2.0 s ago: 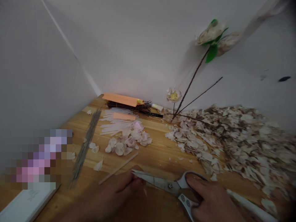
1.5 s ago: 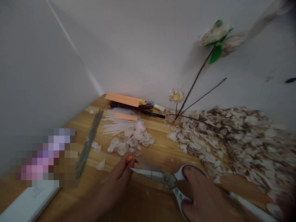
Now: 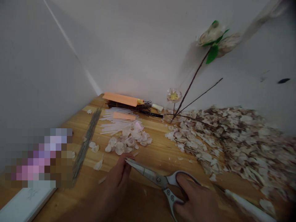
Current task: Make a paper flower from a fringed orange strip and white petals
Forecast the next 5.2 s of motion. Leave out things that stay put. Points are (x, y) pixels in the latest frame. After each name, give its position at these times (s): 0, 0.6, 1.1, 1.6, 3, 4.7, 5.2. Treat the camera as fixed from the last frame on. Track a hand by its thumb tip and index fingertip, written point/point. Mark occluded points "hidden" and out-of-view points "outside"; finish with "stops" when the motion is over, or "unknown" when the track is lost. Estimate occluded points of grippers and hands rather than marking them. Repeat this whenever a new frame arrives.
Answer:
silver scissors: (160, 180) (180, 167) (173, 180) (179, 168) (167, 187) (168, 189) (168, 189)
fringed orange paper flower center: hidden (130, 162) (135, 168) (133, 163) (139, 178) (137, 183) (136, 174)
left hand: (131, 160)/(134, 163) (134, 161)/(136, 165) (140, 170)/(145, 170) (140, 164)/(143, 169) (142, 185)/(153, 183) (140, 189)/(148, 187) (143, 189)/(153, 187)
right hand: (182, 196)/(176, 190) (176, 184)/(177, 175) (185, 199)/(180, 180) (178, 187)/(182, 170) (182, 203)/(175, 195) (190, 202)/(184, 198) (197, 207)/(186, 199)

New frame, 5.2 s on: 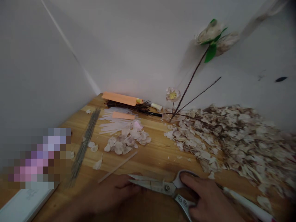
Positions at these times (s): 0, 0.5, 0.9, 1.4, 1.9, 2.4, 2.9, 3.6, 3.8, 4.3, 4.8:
silver scissors: (167, 187) (179, 158) (176, 157) (174, 159) stops
fringed orange paper flower center: (135, 173) (134, 165) (132, 166) (133, 174) (132, 175) (126, 171) (121, 176) (126, 160) (125, 159) (133, 164) (135, 165)
white petal: hidden hidden hidden hidden hidden hidden (116, 142) (137, 137) (144, 152) (143, 170) (144, 168)
left hand: (142, 188)/(152, 186) (128, 153)/(142, 166) (144, 174)/(139, 174) (145, 172)/(136, 185) (145, 186)/(137, 185) (136, 171)/(128, 178) (130, 174)/(126, 184) (132, 162)/(130, 167) (136, 160)/(132, 163) (142, 164)/(138, 161) (142, 167)/(140, 160)
right hand: (196, 205)/(185, 198) (180, 167)/(183, 165) (180, 167)/(182, 164) (178, 170)/(180, 169) (149, 155)/(147, 158) (121, 152)/(114, 141) (114, 144)/(113, 141) (140, 139)/(137, 134) (148, 152)/(149, 148) (147, 172)/(150, 166) (148, 165)/(148, 161)

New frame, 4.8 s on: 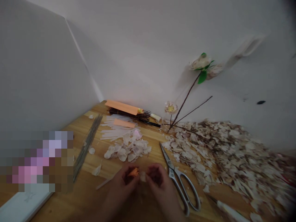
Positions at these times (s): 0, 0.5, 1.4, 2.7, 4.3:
fringed orange paper flower center: (134, 173) (122, 157) (105, 144) (135, 169) (130, 173)
white hot glue gun: (236, 215) (236, 215) (236, 215) (236, 215) (216, 206)
white petal: hidden hidden hidden (153, 180) (144, 181)
left hand: (140, 174)/(138, 167) (125, 160)/(123, 155) (109, 146)/(112, 141) (141, 175)/(141, 169) (143, 178)/(137, 172)
right hand: (146, 173)/(147, 169) (130, 149)/(133, 137) (138, 145)/(135, 142) (155, 179)/(155, 173) (196, 210)/(192, 198)

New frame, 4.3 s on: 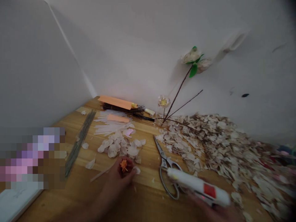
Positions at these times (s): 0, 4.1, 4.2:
white hot glue gun: (203, 188) hidden (212, 181)
left hand: (137, 168)/(132, 163) (136, 165)/(124, 151) (138, 170)/(126, 153)

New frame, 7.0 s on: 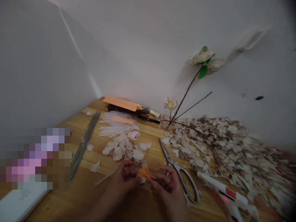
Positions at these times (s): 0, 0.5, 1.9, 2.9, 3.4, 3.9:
fringed orange paper flower center: (145, 173) (142, 175) (146, 173) (140, 178) (140, 178) (142, 176)
white petal: (142, 179) (141, 180) hidden (137, 177) (137, 178) hidden
left hand: (143, 176)/(134, 164) (144, 177)/(133, 164) (147, 182)/(136, 164) (148, 183)/(135, 164) (148, 187)/(133, 165) (147, 187)/(134, 160)
right hand: (152, 180)/(161, 169) (150, 181)/(160, 171) (153, 181)/(161, 172) (148, 186)/(158, 176) (148, 186)/(157, 178) (150, 185)/(159, 178)

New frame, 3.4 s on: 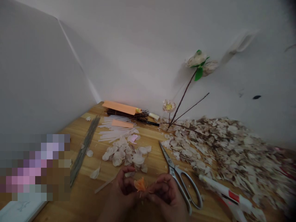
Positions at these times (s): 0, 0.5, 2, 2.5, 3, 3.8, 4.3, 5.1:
fringed orange paper flower center: (140, 184) (142, 182) (141, 182) (155, 169) (144, 172) (109, 149) (108, 151) (111, 151)
left hand: (148, 193)/(133, 170) (147, 193)/(134, 166) (144, 194)/(130, 156) (128, 162)/(128, 159) (149, 182)/(151, 180) (118, 151)/(115, 159) (118, 153)/(115, 158) (122, 154)/(118, 161)
right hand: (147, 193)/(158, 183) (150, 191)/(159, 183) (149, 190)/(157, 180) (162, 178)/(170, 173) (151, 183)/(159, 175) (156, 177)/(158, 172) (156, 142)/(153, 141) (141, 157)/(140, 153)

